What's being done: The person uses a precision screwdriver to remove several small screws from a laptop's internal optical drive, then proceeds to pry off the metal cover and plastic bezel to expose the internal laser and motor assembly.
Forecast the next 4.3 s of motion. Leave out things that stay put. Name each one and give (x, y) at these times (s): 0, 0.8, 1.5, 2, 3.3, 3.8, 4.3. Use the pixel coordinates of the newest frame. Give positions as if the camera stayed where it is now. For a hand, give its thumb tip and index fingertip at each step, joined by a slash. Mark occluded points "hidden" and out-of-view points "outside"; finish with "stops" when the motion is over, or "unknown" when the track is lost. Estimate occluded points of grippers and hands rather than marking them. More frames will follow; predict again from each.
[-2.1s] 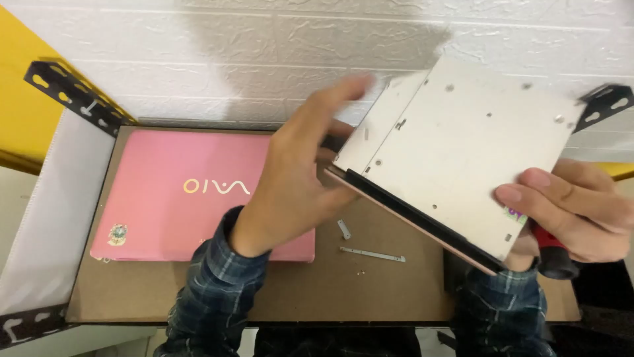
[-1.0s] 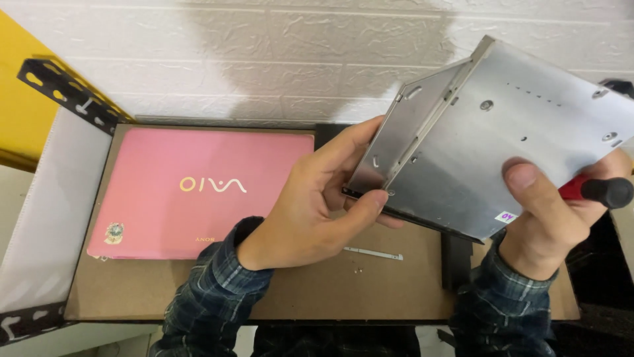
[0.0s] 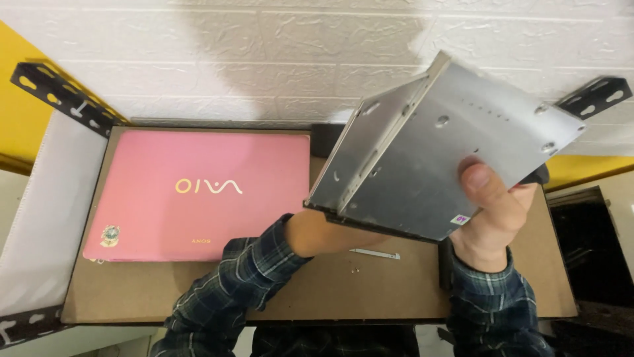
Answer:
silver optical drive with pink bezel: (441, 149) (503, 183) (474, 197) (471, 194) (435, 187) (446, 175) (442, 163)
red and black screwdriver: (533, 177) (235, 156) (272, 277) (282, 284) (253, 229) (227, 197) (344, 162)
left hand: (389, 199)/(396, 187) (304, 174)/(289, 156) (361, 253)/(329, 231) (363, 248)/(337, 231) (349, 206)/(327, 189) (323, 181)/(301, 176) (373, 187)/(383, 174)
right hand: (473, 167)/(495, 118) (577, 211)/(521, 118) (498, 213)/(504, 201) (488, 210)/(499, 188) (444, 194)/(468, 209) (468, 185)/(470, 174) (471, 155)/(481, 131)

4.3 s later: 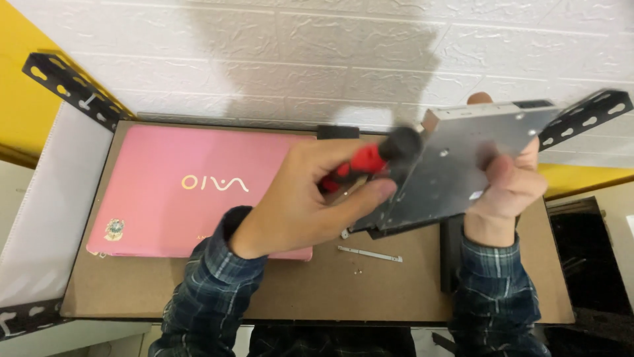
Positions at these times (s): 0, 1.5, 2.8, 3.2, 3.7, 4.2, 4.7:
silver optical drive with pink bezel: (456, 167) (464, 142) (458, 147) (450, 144) (417, 158) (429, 151) (432, 156)
red and black screwdriver: (365, 162) (423, 256) (387, 219) (382, 211) (392, 136) (399, 139) (396, 140)
left hand: (393, 187)/(403, 174) (422, 196)/(423, 166) (418, 222)/(422, 174) (407, 205)/(418, 167) (402, 230)/(407, 102) (409, 231)/(411, 100) (410, 234)/(410, 103)
right hand: (484, 159)/(497, 137) (453, 213)/(555, 63) (450, 182)/(538, 151) (401, 194)/(521, 140) (396, 222)/(488, 176) (482, 222)/(486, 80) (452, 149)/(470, 89)

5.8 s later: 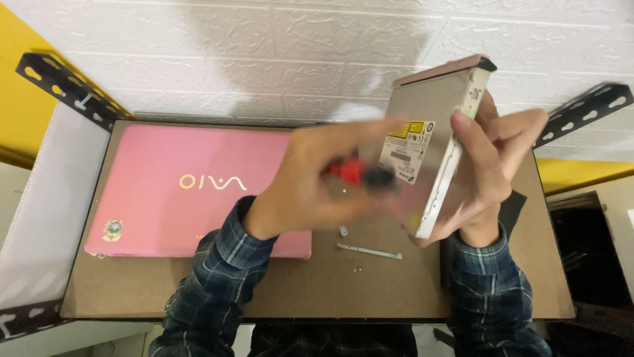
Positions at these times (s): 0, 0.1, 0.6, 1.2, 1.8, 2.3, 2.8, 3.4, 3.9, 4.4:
silver optical drive with pink bezel: (431, 149) (429, 151) (411, 159) (423, 143) (422, 147) (433, 149) (432, 148) (433, 117) (435, 138) (435, 151)
red and black screwdriver: (352, 172) (356, 122) (376, 129) (382, 128) (390, 137) (402, 149) (400, 144) (336, 126) (307, 139) (322, 137)
left hand: (396, 202)/(403, 124) (393, 184)/(386, 83) (406, 204)/(407, 107) (412, 210)/(403, 91) (403, 219)/(409, 101) (419, 238)/(413, 108) (419, 230)/(412, 105) (381, 143)/(351, 74) (366, 142)/(359, 109) (347, 132)/(351, 100)
right hand: (403, 206)/(457, 114) (405, 180)/(454, 129) (391, 239)/(420, 152) (446, 189)/(442, 64) (434, 202)/(442, 72) (431, 177)/(438, 63) (398, 152)/(410, 72) (462, 128)/(453, 120) (471, 160)/(480, 125) (474, 149)/(467, 133)

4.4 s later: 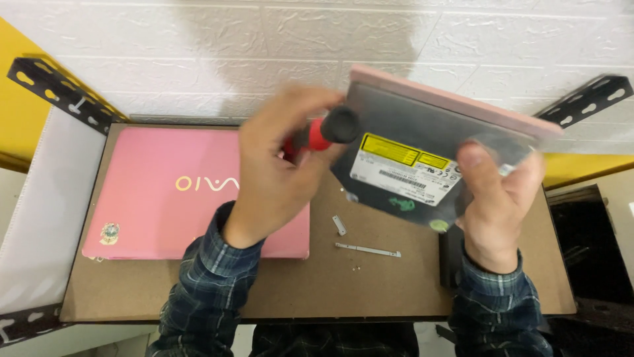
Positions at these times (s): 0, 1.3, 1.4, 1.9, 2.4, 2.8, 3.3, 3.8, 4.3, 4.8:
silver optical drive with pink bezel: (431, 149) (386, 180) (384, 182) (386, 183) (385, 187) (381, 203) (377, 207) stops
red and black screwdriver: (315, 136) (328, 236) (327, 232) (310, 109) (369, 174) (379, 185) (373, 191) (377, 166) (390, 202) (389, 213)
small black square pad: (325, 130) (325, 130) (325, 130) (325, 130) (325, 130) (325, 130) (325, 130) (343, 147) stops
left hand: (341, 130)/(343, 98) (391, 206)/(387, 199) (390, 200)/(379, 195) (356, 118)/(356, 106) (361, 176)/(370, 170) (382, 186)/(391, 171) (364, 192)/(368, 181) (388, 161)/(404, 155) (415, 228)/(418, 215) (406, 237)/(405, 233)
right hand: (470, 146)/(464, 130) (399, 182)/(395, 183) (398, 178)/(394, 179) (404, 158)/(407, 148) (421, 174)/(415, 163) (423, 206)/(421, 189) (412, 217)/(411, 203) (417, 210)/(417, 216) (395, 185)/(395, 175) (396, 186)/(396, 179)

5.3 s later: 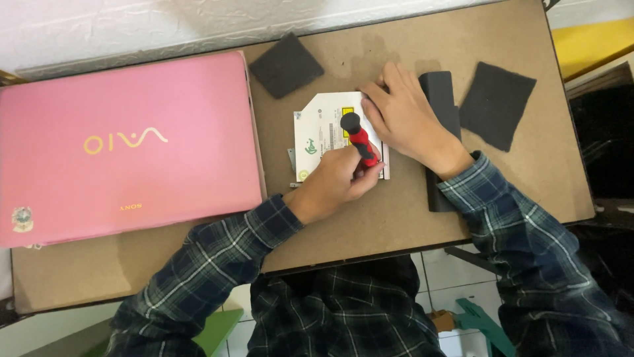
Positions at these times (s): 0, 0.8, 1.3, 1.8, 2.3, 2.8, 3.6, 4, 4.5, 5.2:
red and black screwdriver: (361, 141) (383, 159) (388, 159) (396, 156) (393, 151) (400, 152) (398, 162) (420, 151) (404, 138) (407, 141)
left hand: (379, 169)/(358, 174) (396, 185)/(392, 157) (404, 174)/(386, 172) (401, 175)/(393, 165) (398, 173)/(397, 163) (398, 174)/(412, 161) (411, 188)/(403, 164) (408, 175)/(387, 176) (399, 159)/(393, 157) (399, 161)/(398, 157)
right hand: (363, 98)/(362, 88) (384, 156)/(374, 154) (395, 159)/(386, 148) (389, 170)/(381, 145) (406, 144)/(370, 127) (407, 153)/(376, 132) (383, 175)/(385, 151) (424, 155)/(413, 138) (405, 143)/(392, 128) (408, 149)/(396, 132)

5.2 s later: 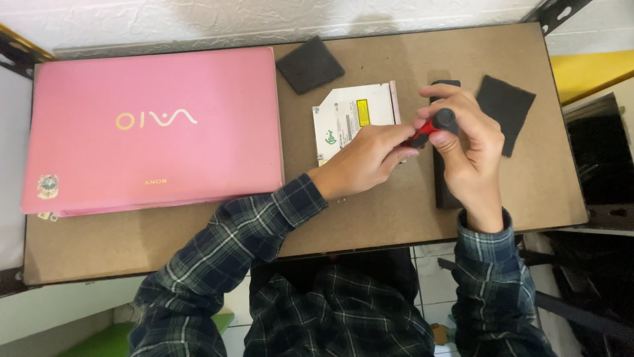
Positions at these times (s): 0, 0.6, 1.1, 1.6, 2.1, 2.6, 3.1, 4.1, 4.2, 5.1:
red and black screwdriver: (427, 130) (427, 131) (427, 134) (422, 142) (438, 132) (433, 133) (435, 135) (435, 133) (432, 133) (412, 119)
left hand: (416, 151)/(415, 148) (417, 151)/(419, 143) (416, 154)/(422, 143) (408, 165)/(419, 150) (405, 157)/(407, 158) (405, 156)/(405, 157) (406, 159)/(409, 157) (432, 152)/(420, 143) (438, 155)/(417, 141) (428, 142)/(426, 133)
right hand: (434, 130)/(419, 119) (435, 131)/(419, 119) (435, 133)/(419, 126) (430, 139)/(418, 132) (457, 125)/(442, 117) (447, 127)/(432, 118) (448, 129)/(434, 124) (431, 132)/(437, 105) (434, 132)/(434, 109) (462, 145)/(450, 109)

